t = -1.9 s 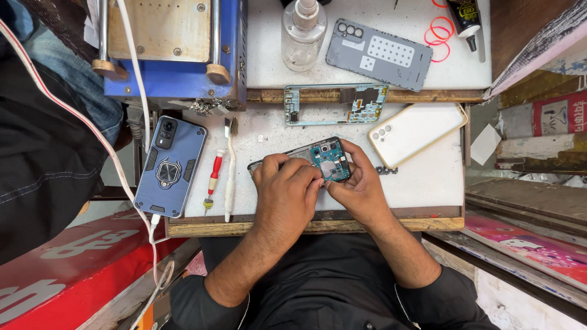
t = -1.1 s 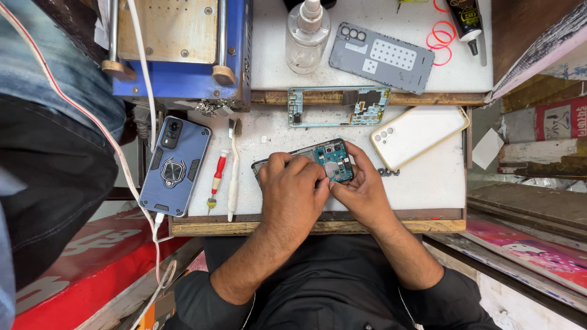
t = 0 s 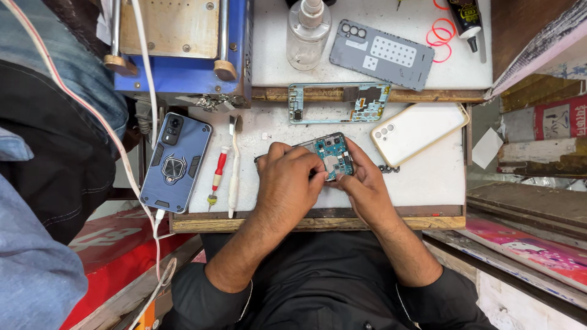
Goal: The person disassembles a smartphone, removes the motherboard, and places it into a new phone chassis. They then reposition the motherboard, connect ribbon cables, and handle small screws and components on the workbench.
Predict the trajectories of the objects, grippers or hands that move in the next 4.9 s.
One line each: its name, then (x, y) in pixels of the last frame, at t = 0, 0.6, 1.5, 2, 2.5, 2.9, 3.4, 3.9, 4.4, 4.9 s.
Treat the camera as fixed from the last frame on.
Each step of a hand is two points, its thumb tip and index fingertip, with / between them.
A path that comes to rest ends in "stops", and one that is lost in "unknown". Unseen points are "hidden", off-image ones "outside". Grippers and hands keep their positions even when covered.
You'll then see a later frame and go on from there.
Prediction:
left hand: (325, 177)/(319, 174) (325, 179)/(317, 175) (312, 203)/(324, 182) (318, 200)/(327, 180) (320, 200)/(327, 179) (320, 201)/(325, 180) (320, 200)/(325, 179) (320, 200)/(327, 179) (317, 197)/(328, 178) (321, 200)/(330, 180)

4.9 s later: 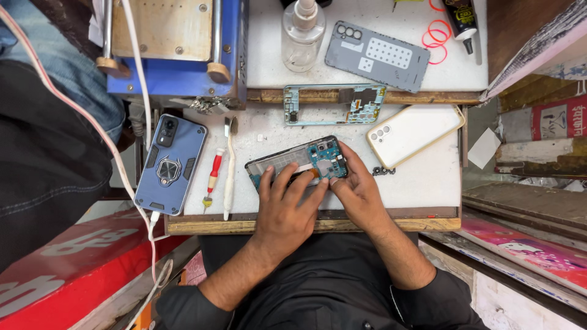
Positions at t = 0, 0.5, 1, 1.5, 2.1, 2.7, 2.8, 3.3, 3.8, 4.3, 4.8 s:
open phone chassis with teal motherboard: (296, 168) (296, 170) (294, 170) (294, 171) (297, 167) (294, 169) (298, 168) (299, 197) (302, 187) (308, 183) (308, 183)
black triple camera lens bracket: (384, 171) (384, 171) (384, 171) (384, 171) (384, 171) (384, 171) (384, 171) (384, 171) (378, 168) (380, 171) (321, 180)
black and orange ribbon cable: (293, 182) (292, 182) (290, 182) (291, 183) (293, 179) (292, 183) (296, 182) (310, 204) (313, 179) (317, 175) (317, 175)
left hand: (316, 202)/(325, 181) (319, 192)/(318, 184) (315, 193)/(317, 183) (315, 193)/(318, 182) (344, 255)/(342, 240) (304, 258)/(304, 236) (295, 250)/(293, 228) (287, 217)/(294, 206) (324, 225)/(322, 204) (316, 242)/(327, 227) (312, 233)/(310, 212)
right hand: (334, 181)/(335, 142) (332, 183)/(335, 146) (330, 182)/(335, 146) (330, 180)/(336, 146) (330, 178)/(335, 142) (327, 175)/(337, 139) (333, 171)/(340, 142) (326, 159)/(315, 138) (387, 182)/(385, 168) (378, 176)/(378, 165) (342, 215)/(342, 211)

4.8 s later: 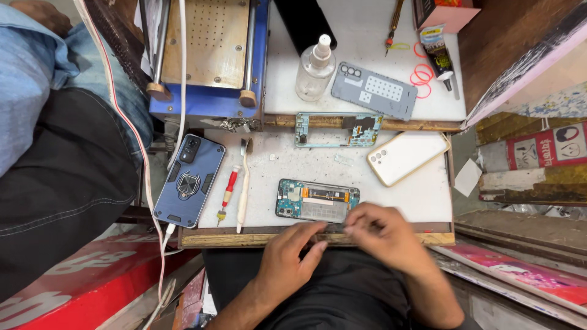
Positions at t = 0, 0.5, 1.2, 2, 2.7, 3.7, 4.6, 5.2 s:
black triple camera lens bracket: (329, 200) (272, 209) (279, 213) (282, 205) (264, 185) stops
left hand: (324, 249)/(321, 229) (274, 215)/(273, 204) (279, 216)/(277, 206) (284, 212)/(280, 198) (269, 193)/(257, 174) (273, 208)/(270, 196) (277, 212)/(276, 204) (279, 212)/(277, 205)
right hand: (349, 232)/(349, 228) (371, 207)/(367, 194) (361, 227)/(354, 209) (352, 230)/(358, 197) (352, 228)/(363, 191) (364, 213)/(366, 196) (408, 203)/(403, 179) (345, 209)/(342, 188)

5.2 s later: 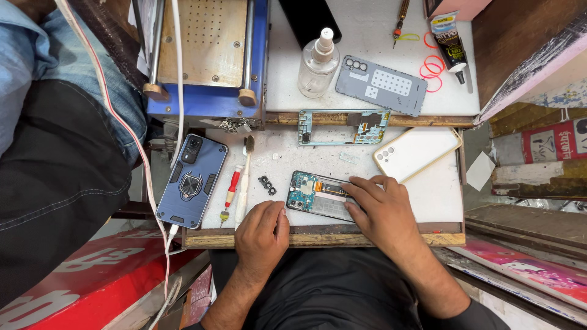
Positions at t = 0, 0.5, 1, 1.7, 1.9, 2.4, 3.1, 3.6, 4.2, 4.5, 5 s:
black and orange ribbon cable: (336, 190) (335, 189) (340, 187) (346, 184) (360, 193) hidden hidden hidden hidden hidden (351, 204)
left hand: (281, 209)/(280, 202) (281, 209)/(280, 202) (281, 210)/(279, 202) (294, 214)/(292, 200) (293, 214)/(290, 200) (292, 213)/(290, 199) (293, 212)/(290, 198) stops
right hand: (349, 206)/(346, 185) (342, 200)/(341, 183) (327, 193)/(314, 184) (348, 189)/(342, 178) (352, 193)/(354, 177) (328, 200)/(320, 180) (339, 197)/(325, 174) (329, 202)/(322, 185) (337, 201)/(327, 185) (334, 203)/(326, 184) (332, 201)/(327, 185)

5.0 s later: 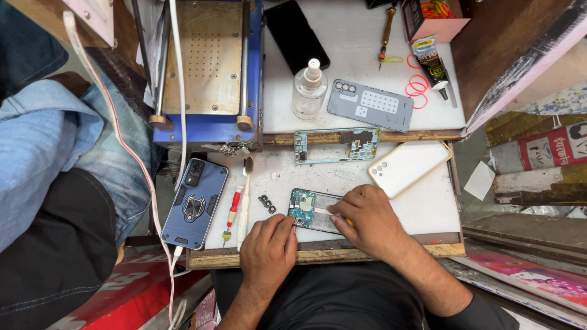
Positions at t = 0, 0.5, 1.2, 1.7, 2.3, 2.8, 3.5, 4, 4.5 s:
open phone chassis with teal motherboard: (328, 214) (329, 215) (329, 218) (320, 220) (321, 207) stops
black and orange ribbon cable: (350, 222) (353, 223) (357, 224) (376, 260) (340, 249) (341, 260) (340, 259) (343, 251) (344, 253)
left hand: (293, 229)/(290, 217) (294, 230)/(291, 218) (336, 268)/(330, 245) (315, 252)/(308, 233) (308, 229)/(308, 214) (270, 228)/(263, 212) (253, 230)/(249, 219) (266, 220)/(260, 204) (276, 221)/(275, 194)
right hand: (332, 220)/(327, 205) (334, 219)/(327, 206) (361, 218)/(358, 211) (355, 249)/(359, 245) (340, 242)/(335, 234) (340, 250)/(337, 240) stops

